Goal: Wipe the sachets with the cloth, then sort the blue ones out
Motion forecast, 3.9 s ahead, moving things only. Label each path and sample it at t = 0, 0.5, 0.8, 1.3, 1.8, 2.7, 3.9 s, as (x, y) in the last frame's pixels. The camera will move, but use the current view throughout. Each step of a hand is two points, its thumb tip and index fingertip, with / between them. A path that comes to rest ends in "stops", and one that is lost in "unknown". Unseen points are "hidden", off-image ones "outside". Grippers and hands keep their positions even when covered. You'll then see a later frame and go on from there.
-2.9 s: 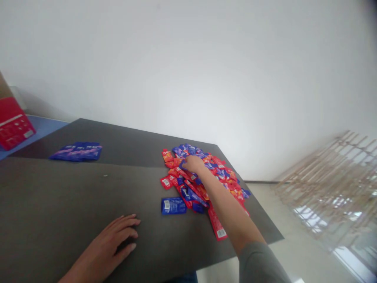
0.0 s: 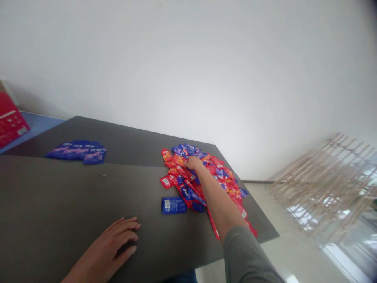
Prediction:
blue sachet: hidden hidden (197, 161) (143, 147) (109, 155) hidden (103, 152)
left hand: (134, 248)/(136, 242) (134, 247)/(135, 241) (134, 247)/(135, 242) (131, 254)/(138, 248) (135, 250)/(139, 250) (127, 261)/(138, 250) (135, 245)/(135, 241)
right hand: (184, 164)/(189, 161) (192, 173)/(195, 165) (197, 164)/(197, 161) (143, 149)/(140, 146) (99, 170)/(104, 153) unknown

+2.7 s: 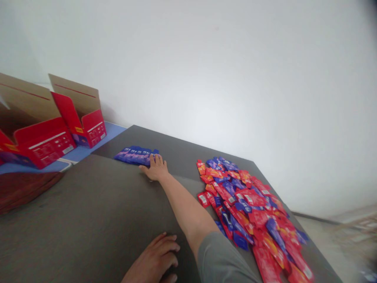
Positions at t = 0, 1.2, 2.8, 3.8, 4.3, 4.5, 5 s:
left hand: (166, 278)/(176, 270) (174, 264)/(174, 259) outside/(178, 275) (167, 276)/(177, 271) (173, 265)/(174, 261) stops

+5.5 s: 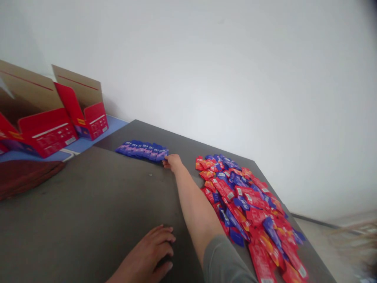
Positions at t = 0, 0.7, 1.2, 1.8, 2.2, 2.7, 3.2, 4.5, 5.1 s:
blue sachet: hidden hidden hidden (240, 163) (215, 166) (162, 155) (166, 154) stops
blue sachet: hidden hidden hidden hidden hidden hidden hidden (240, 203) (200, 171)
left hand: (164, 265)/(173, 261) (162, 270)/(172, 263) (169, 259)/(170, 251) (170, 252)/(170, 249) (169, 254)/(170, 253) (166, 265)/(174, 261) (165, 265)/(174, 262) (170, 256)/(169, 246) (167, 258)/(172, 255)
right hand: (163, 155)/(165, 157) (158, 156)/(163, 151) (227, 166)/(230, 169) (239, 166)/(239, 165) (219, 157)/(219, 162) (174, 152)/(170, 151) (162, 163)/(163, 156) (249, 206)/(247, 208) (197, 162)/(198, 161)

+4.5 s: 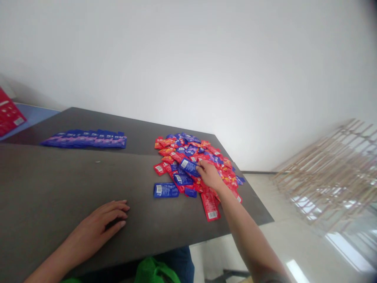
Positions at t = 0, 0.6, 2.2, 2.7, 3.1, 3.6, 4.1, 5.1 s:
blue sachet: (190, 167) (155, 150) (122, 140) stops
blue sachet: hidden hidden hidden hidden hidden (189, 146) (140, 172) (132, 143)
right hand: (197, 167)/(197, 170) (151, 142)/(151, 141) (117, 138)/(126, 133) (165, 137)/(167, 140) unknown

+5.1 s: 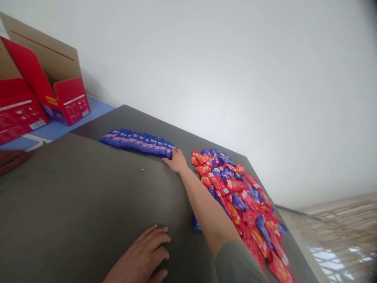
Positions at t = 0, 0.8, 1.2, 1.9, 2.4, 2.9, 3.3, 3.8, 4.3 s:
blue sachet: hidden hidden (238, 200) (163, 143) (105, 134) stops
blue sachet: (220, 208) (220, 208) (220, 208) (220, 208) (220, 208) (220, 208) (220, 208) (218, 205) (221, 187)
left hand: (157, 271)/(168, 264) (162, 261)/(164, 253) (165, 258)/(165, 247) (162, 268)/(170, 264) unknown
right hand: (164, 158)/(171, 153) (193, 157)/(195, 157) (237, 204)/(237, 201) (166, 147)/(162, 146) (113, 136)/(110, 136) (125, 135)/(120, 133) (213, 150)/(210, 146) (217, 224)/(217, 202) (228, 182)/(225, 167)

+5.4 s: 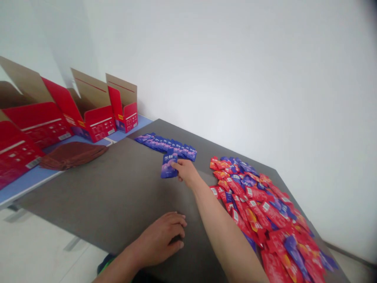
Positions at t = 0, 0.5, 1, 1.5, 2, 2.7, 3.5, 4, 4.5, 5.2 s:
blue sachet: (170, 166) (148, 138) (153, 139) (152, 139) (152, 139) (152, 139) (152, 139) (152, 139) hidden hidden
blue sachet: (220, 220) (220, 220) (220, 220) (220, 220) (210, 212) (198, 202) (200, 203) (165, 159) (157, 144) (155, 142)
right hand: (170, 163)/(173, 169) (148, 139)/(151, 141) (157, 140)/(161, 140) (228, 192)/(228, 192) (212, 218)/(209, 208) (206, 202)/(208, 201) (200, 207)/(207, 204) (163, 158)/(166, 160) (155, 142)/(158, 145) (151, 145)/(160, 143)

